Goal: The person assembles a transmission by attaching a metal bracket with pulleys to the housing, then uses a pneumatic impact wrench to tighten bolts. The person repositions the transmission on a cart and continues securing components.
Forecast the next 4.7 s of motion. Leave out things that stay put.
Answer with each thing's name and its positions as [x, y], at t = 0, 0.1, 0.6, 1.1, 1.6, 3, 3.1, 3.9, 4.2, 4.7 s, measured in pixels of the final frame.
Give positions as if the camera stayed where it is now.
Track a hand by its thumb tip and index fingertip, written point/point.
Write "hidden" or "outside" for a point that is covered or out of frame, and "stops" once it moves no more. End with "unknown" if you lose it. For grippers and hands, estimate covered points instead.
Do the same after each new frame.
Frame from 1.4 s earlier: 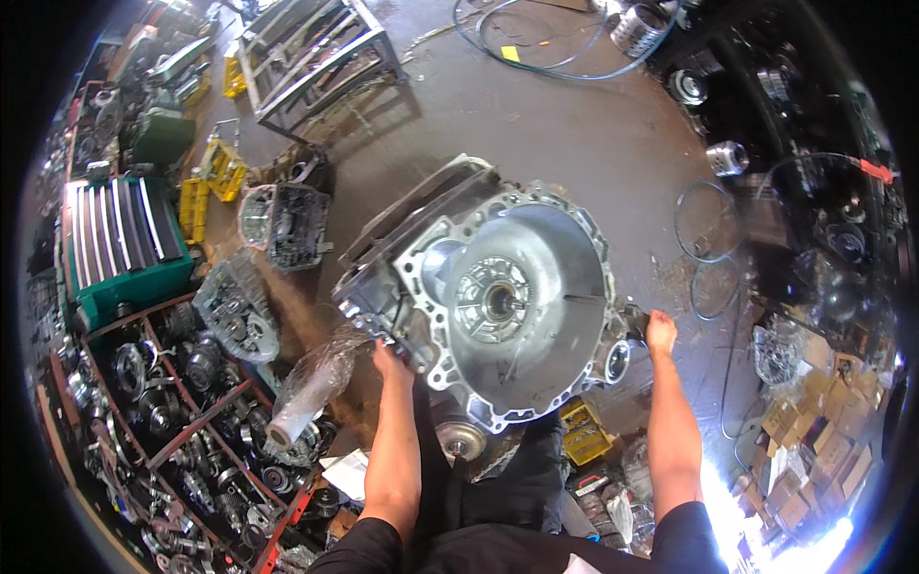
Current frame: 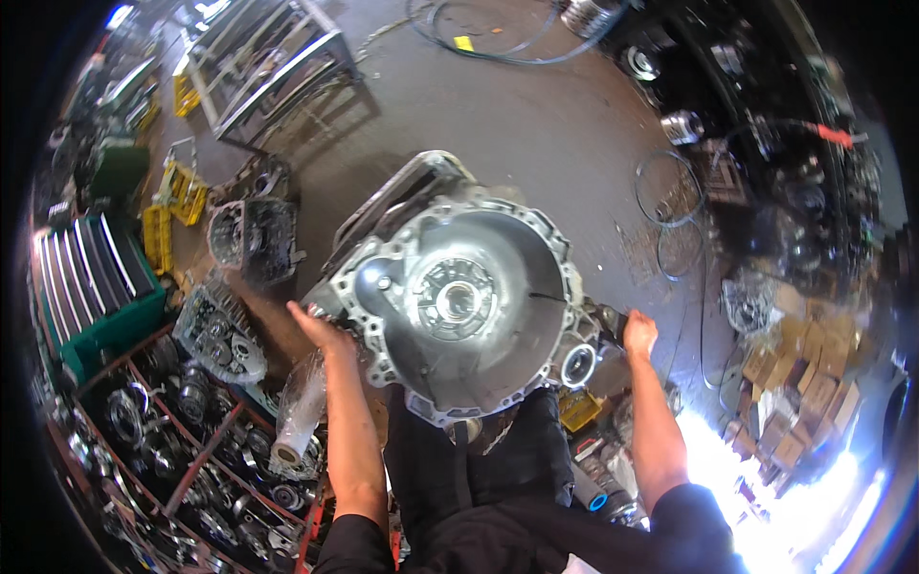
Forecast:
silver transmission with bell housing: [457, 309] [456, 305] [475, 289] [488, 301] [475, 294] [484, 296] stops
left hand: [289, 302]/[319, 284] [291, 297]/[320, 285] [335, 248]/[357, 255] [353, 267]/[376, 266] [372, 294]/[391, 293] [266, 362]/[270, 356] [263, 379]/[266, 378] [230, 244]/[238, 246] [265, 248]/[270, 248] [336, 305]/[341, 311]
right hand: [633, 315]/[632, 320] [635, 313]/[634, 317] [633, 289]/[632, 295] [628, 342]/[627, 345] [635, 335]/[633, 340] [495, 421]/[491, 418] [495, 418]/[489, 415] [427, 403]/[427, 403] [418, 400]/[417, 403] [416, 400]/[415, 404]

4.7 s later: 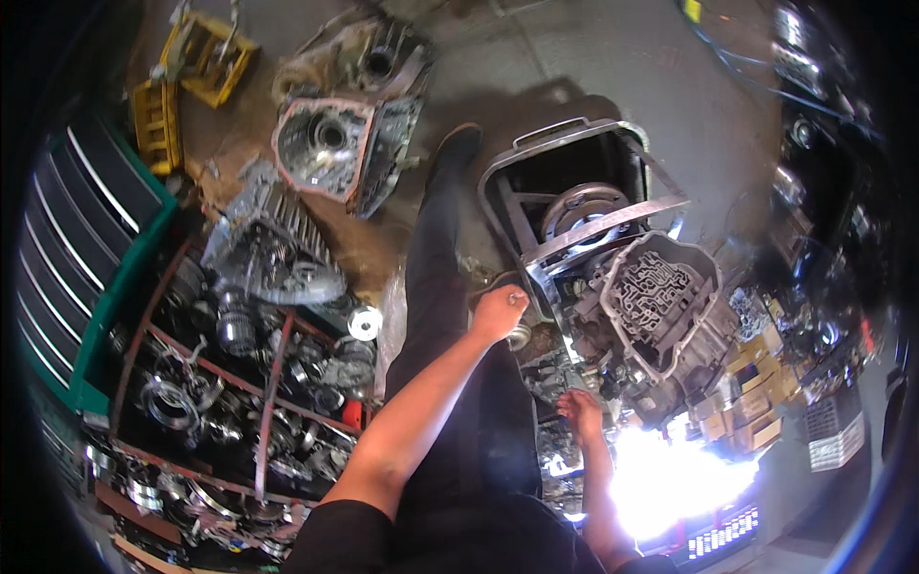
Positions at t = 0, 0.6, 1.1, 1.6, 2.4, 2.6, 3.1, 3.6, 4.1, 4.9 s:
silver transmission with bell housing: [658, 323] [658, 323] [643, 331] [647, 330] [662, 358] [665, 356] [644, 343] [636, 348] [680, 359] [675, 357]
left hand: [523, 298]/[521, 299] [518, 269]/[511, 268] [519, 209]/[522, 212] [534, 213]/[533, 217] [589, 241]/[575, 238] [597, 243]/[582, 245] [568, 218]/[552, 219] [582, 238]/[566, 247] [601, 251]/[577, 256] [591, 271]/[572, 294]
right hand: [576, 392]/[570, 391] [552, 364]/[541, 355] [565, 329]/[565, 317] [571, 316]/[571, 306] [555, 318]/[556, 306] [551, 311]/[553, 301] [528, 303]/[528, 291] [528, 299]/[528, 283] [557, 338]/[556, 321] [565, 301]/[552, 288]

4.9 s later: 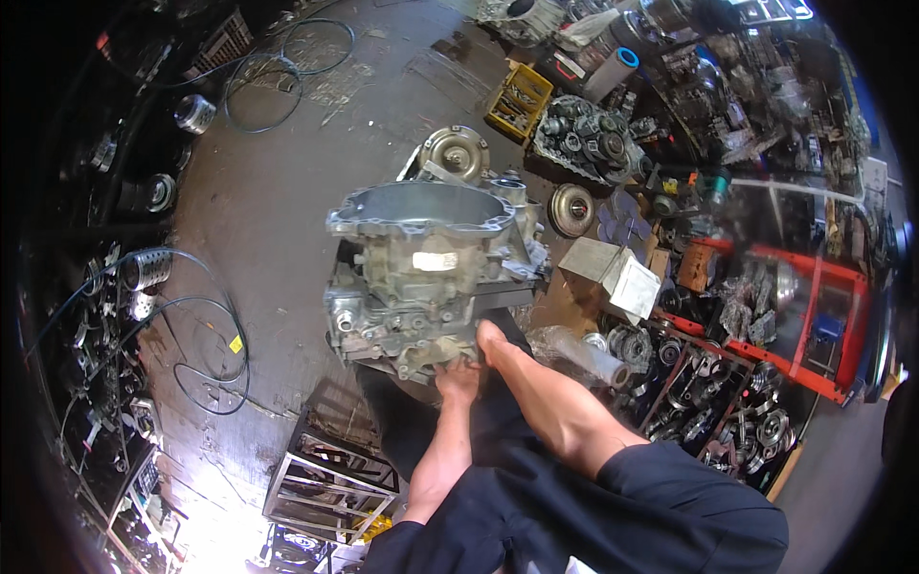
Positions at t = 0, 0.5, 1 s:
left hand: [434, 364]/[459, 351] [433, 355]/[446, 344] [417, 365]/[436, 357]
right hand: [473, 329]/[470, 341] [465, 330]/[466, 340] [536, 242]/[526, 250]

